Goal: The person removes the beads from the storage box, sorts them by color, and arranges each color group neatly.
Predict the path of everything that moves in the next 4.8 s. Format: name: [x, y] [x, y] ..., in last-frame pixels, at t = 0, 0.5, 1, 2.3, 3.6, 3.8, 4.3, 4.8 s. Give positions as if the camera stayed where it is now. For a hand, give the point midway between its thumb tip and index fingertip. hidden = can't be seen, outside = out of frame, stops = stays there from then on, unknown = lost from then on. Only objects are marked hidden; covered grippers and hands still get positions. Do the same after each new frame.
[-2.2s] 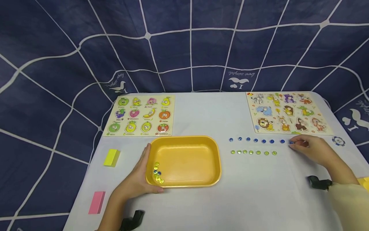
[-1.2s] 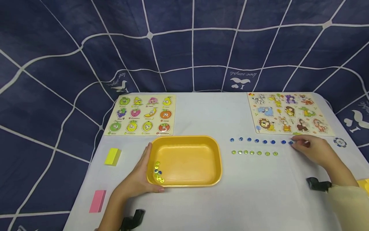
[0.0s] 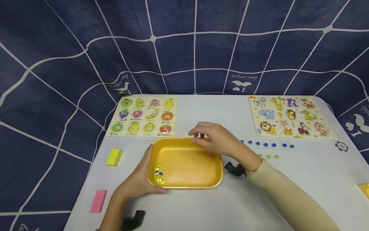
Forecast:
yellow bead: [159, 165] [159, 165] [158, 167] [161, 159] [270, 139] [281, 147] [284, 153] [283, 156]
right hand: [188, 141] [160, 162] [156, 171] [160, 163] [270, 144] [281, 150] [285, 158] [284, 160]

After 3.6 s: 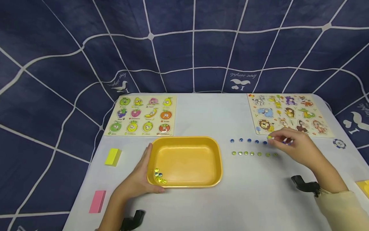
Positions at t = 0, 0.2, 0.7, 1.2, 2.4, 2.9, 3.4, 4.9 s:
yellow bead: [269, 137] [280, 145] [283, 151] [282, 154] hidden [282, 155] stops
right hand: [270, 142] [281, 149] [284, 156] [283, 159] [236, 144] [179, 153] [160, 167] [160, 170]

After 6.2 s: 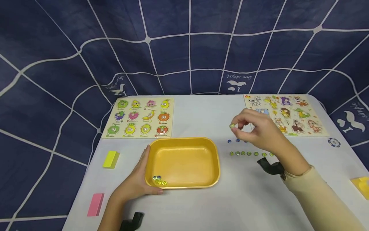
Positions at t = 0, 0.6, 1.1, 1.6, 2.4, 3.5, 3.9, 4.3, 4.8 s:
yellow bead: [232, 126] [287, 138] [288, 152] stops
right hand: [233, 130] [290, 142] [290, 156] [288, 158] [286, 149] [165, 159] [156, 175] [155, 181] [154, 183]

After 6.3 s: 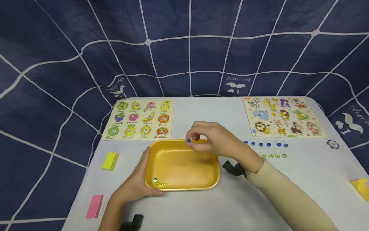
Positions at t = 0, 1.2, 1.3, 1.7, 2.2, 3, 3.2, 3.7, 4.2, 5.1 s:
blue bead: [189, 141] [291, 131] [295, 133] [296, 140] [293, 143] stops
right hand: [187, 146] [291, 132] [294, 135] [296, 144] [294, 147] [294, 146] [294, 142] [250, 133] [184, 145] [158, 182]

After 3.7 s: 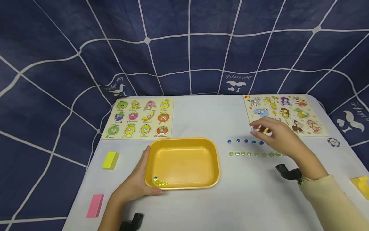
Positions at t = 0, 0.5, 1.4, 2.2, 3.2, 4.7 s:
yellow bead: [157, 182] [157, 182] [157, 182] [158, 183] hidden [246, 129]
right hand: [250, 131] [184, 144] [158, 181] [157, 187] [156, 185] [247, 133]

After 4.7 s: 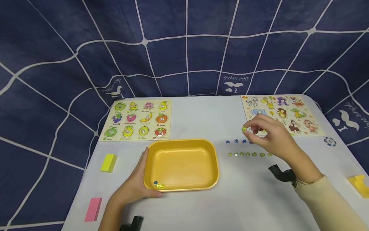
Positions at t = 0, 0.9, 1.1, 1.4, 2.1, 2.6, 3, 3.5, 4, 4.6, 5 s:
yellow bead: [244, 129] [293, 150] [291, 152] stops
right hand: [246, 133] [294, 153] [292, 155] [291, 157] [291, 157] [274, 145] [225, 139] [171, 151] [158, 174] [155, 186] [153, 187]

